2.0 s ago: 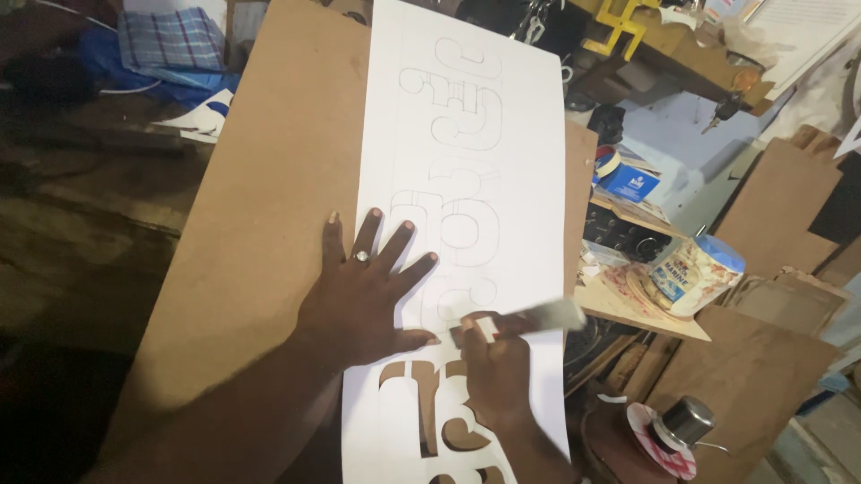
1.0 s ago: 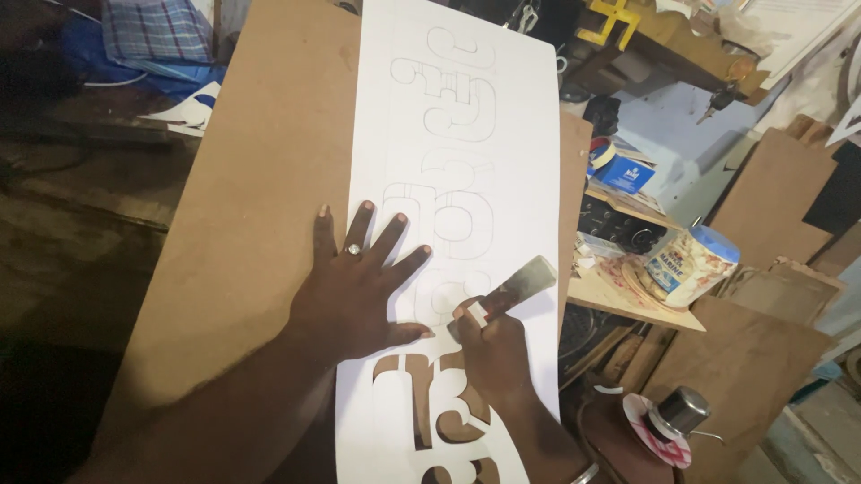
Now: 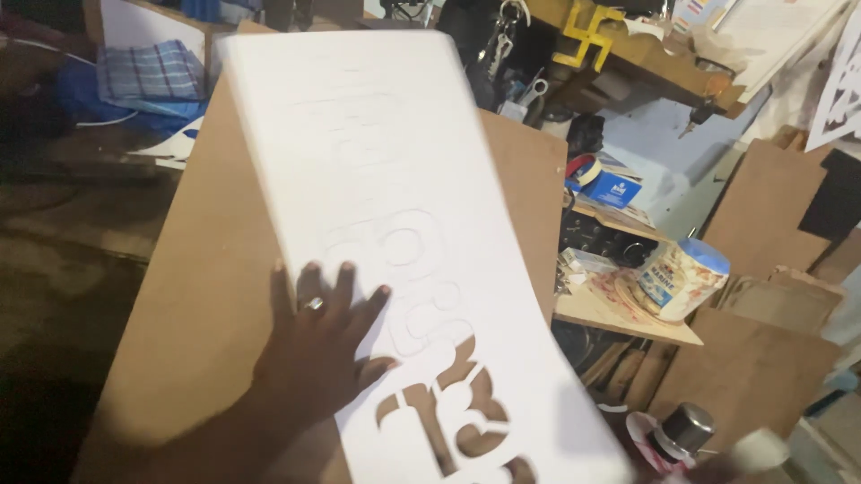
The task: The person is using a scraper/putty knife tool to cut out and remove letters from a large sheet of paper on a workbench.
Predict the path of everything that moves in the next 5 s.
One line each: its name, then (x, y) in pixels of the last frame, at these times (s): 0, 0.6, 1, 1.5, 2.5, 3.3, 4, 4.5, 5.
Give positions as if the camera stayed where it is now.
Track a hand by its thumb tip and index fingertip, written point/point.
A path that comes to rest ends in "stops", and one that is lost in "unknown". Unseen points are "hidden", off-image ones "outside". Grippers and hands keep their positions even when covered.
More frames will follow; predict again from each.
large white paper stencil sheet: (420, 276) (295, 293) (282, 302) (285, 309) stops
flat metal cutting blade: (720, 468) (660, 203) (516, 275) (499, 285) (496, 283) (491, 281) (482, 275) (478, 277) (475, 279)
left hand: (391, 367)/(390, 286) (371, 405)/(382, 357) (386, 397)/(400, 320) (395, 383)/(392, 302) (397, 381)/(378, 292) (397, 383)/(383, 290) stops
right hand: (746, 458)/(737, 456) (620, 189)/(615, 178) (469, 262)/(460, 268) (449, 275)/(445, 277) (447, 273)/(439, 280) (443, 278)/(435, 285) (434, 279)/(431, 286) (431, 285)/(432, 294) (426, 292)/(432, 289)

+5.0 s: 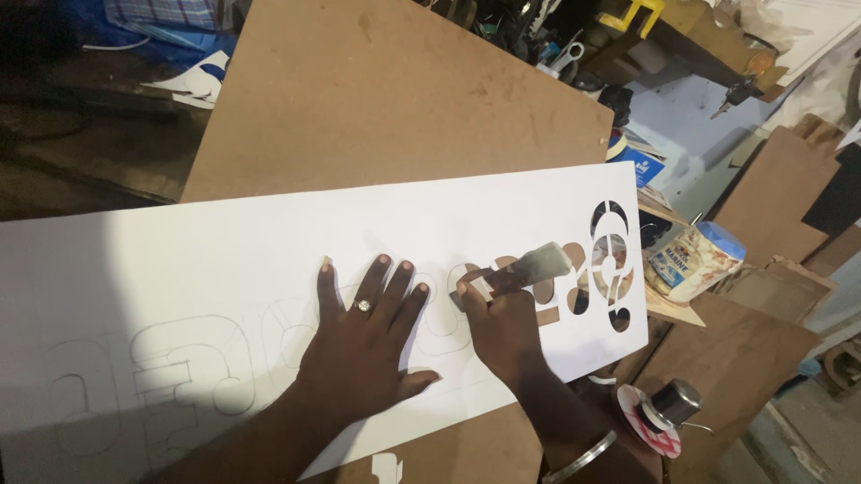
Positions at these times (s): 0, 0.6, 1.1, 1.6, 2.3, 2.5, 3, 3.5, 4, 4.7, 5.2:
flat metal cutting blade: (511, 276) (511, 283) (511, 287) (540, 299) (538, 298) (536, 297) (534, 293) (530, 289) (522, 288) (516, 293) (527, 293)
right hand: (462, 287)/(464, 281) (466, 299)/(466, 295) (467, 307)/(471, 305) (490, 287)/(486, 290) (489, 289)/(484, 295) (487, 289)/(479, 297) (485, 287)/(474, 299) (479, 289)/(472, 299) (472, 294)/(471, 301) (472, 303)/(473, 301) (476, 301)/(474, 304)

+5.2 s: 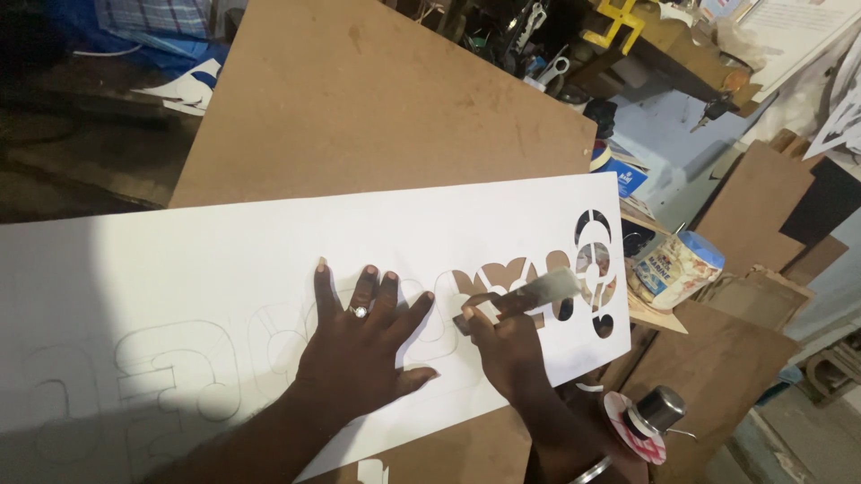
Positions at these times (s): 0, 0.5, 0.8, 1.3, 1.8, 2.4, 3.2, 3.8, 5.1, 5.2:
large white paper stencil sheet: (299, 309) (304, 310) (307, 315) (312, 306) (315, 302) (312, 307) (307, 313) (310, 310) (362, 223) (361, 223)
flat metal cutting blade: (517, 301) (527, 303) (527, 307) (541, 309) (544, 314) (541, 315) (535, 323) (526, 329) (530, 351) (533, 326)
left hand: (432, 378)/(426, 296) (433, 368)/(427, 296) (435, 330)/(430, 279) (449, 282)/(456, 275) (446, 284)/(453, 277) (442, 313)/(450, 295) (430, 331)/(430, 282) (434, 360)/(443, 299) (426, 324)/(424, 229) (431, 325)/(426, 228)
right hand: (467, 310)/(464, 313) (474, 306)/(470, 306) (479, 303)/(470, 306) (496, 297)/(484, 294) (499, 299)/(492, 294) (500, 301)/(488, 298) (488, 307)/(485, 298) (476, 315)/(473, 306) (486, 328)/(476, 322) (488, 309)/(474, 306)

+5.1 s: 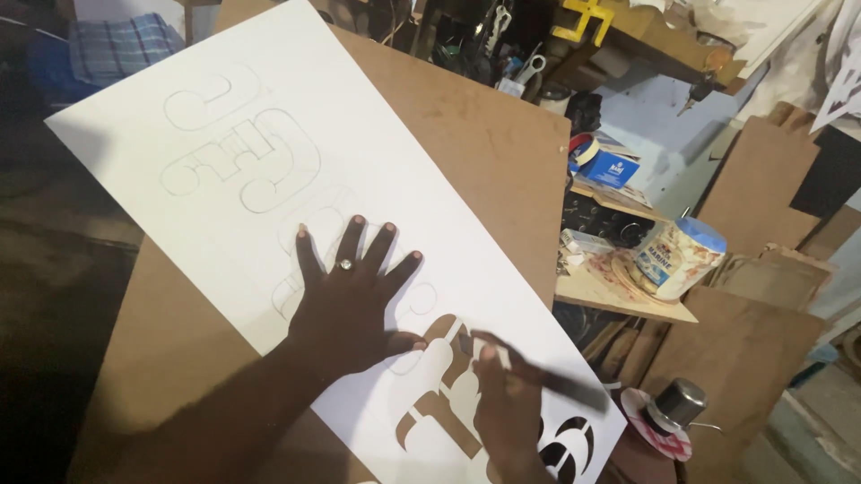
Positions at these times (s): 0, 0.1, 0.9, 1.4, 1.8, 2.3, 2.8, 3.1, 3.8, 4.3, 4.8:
flat metal cutting blade: (533, 372) (536, 347) (526, 328) (520, 322) (510, 292) (488, 282) (482, 283) (485, 283) (479, 284) (476, 288) (514, 289)
right hand: (486, 350)/(477, 345) (488, 331)/(476, 329) (477, 322)/(472, 328) (475, 318)/(465, 321) (465, 307)/(467, 309) (454, 309)/(455, 310) (452, 309)/(453, 305) (454, 308)/(453, 305) (454, 308)/(452, 306) (455, 312)/(451, 310) (472, 308)/(470, 310)

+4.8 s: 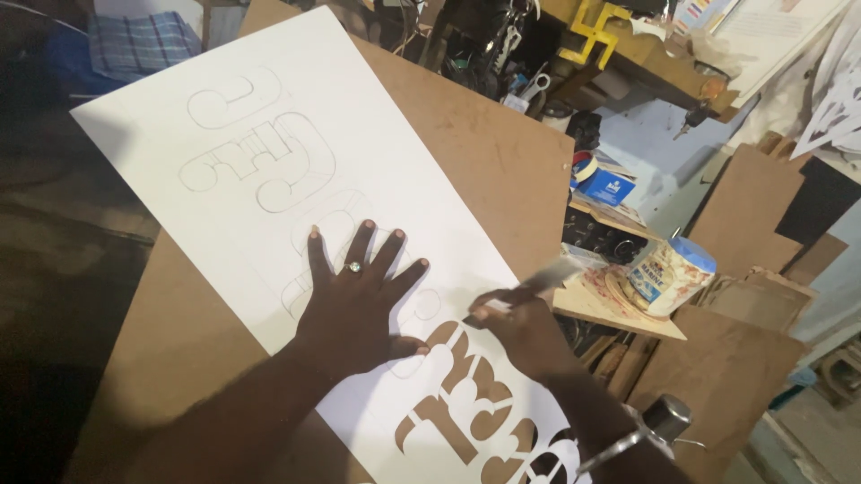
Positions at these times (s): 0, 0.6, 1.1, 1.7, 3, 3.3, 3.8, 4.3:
large white paper stencil sheet: (367, 251) (373, 249) (370, 251) (372, 247) (385, 249) (419, 249) (426, 264) (425, 264)
flat metal cutting blade: (521, 293) (551, 324) (544, 350) (534, 405) (509, 379) (516, 317) (495, 263) (487, 262)
left hand: (427, 353)/(425, 259) (447, 359)/(461, 324) (418, 356)/(435, 338) (418, 395)/(426, 341) (399, 406)/(390, 333) (409, 397)/(419, 312) (411, 392)/(429, 305) (411, 392)/(428, 304)
right hand: (478, 310)/(476, 312) (502, 317)/(494, 316) (496, 332)/(492, 332) (481, 382)/(483, 376) (456, 367)/(453, 359) (462, 313)/(458, 312) (452, 278)/(454, 279) (444, 279)/(447, 280)

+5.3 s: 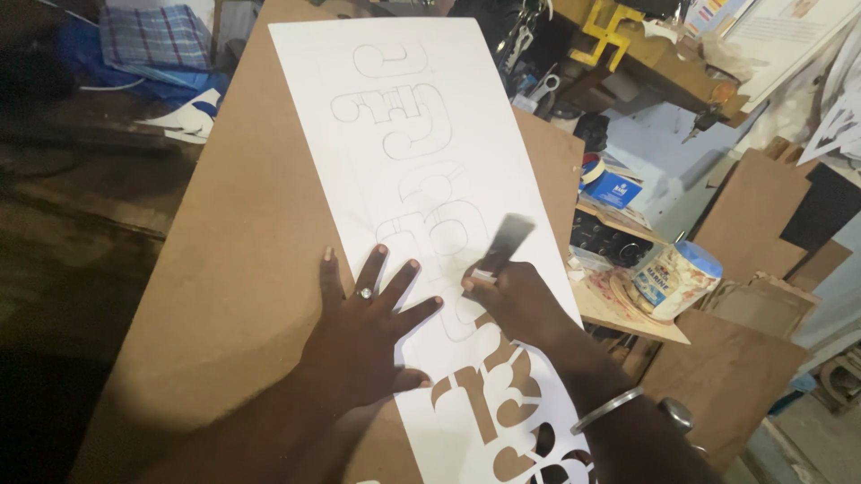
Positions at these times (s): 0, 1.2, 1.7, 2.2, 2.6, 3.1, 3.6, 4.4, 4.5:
flat metal cutting blade: (496, 257) (479, 247) (492, 255) (533, 302) (530, 303) (530, 297) (528, 297) (522, 293) (521, 293)
right hand: (466, 284)/(470, 285) (457, 268)/(476, 287) (468, 277)/(476, 278) (488, 291)/(480, 301) (486, 292)/(476, 303) (489, 289)/(478, 297) (484, 291)/(472, 295) (477, 294)/(469, 319) (476, 295)/(468, 316)

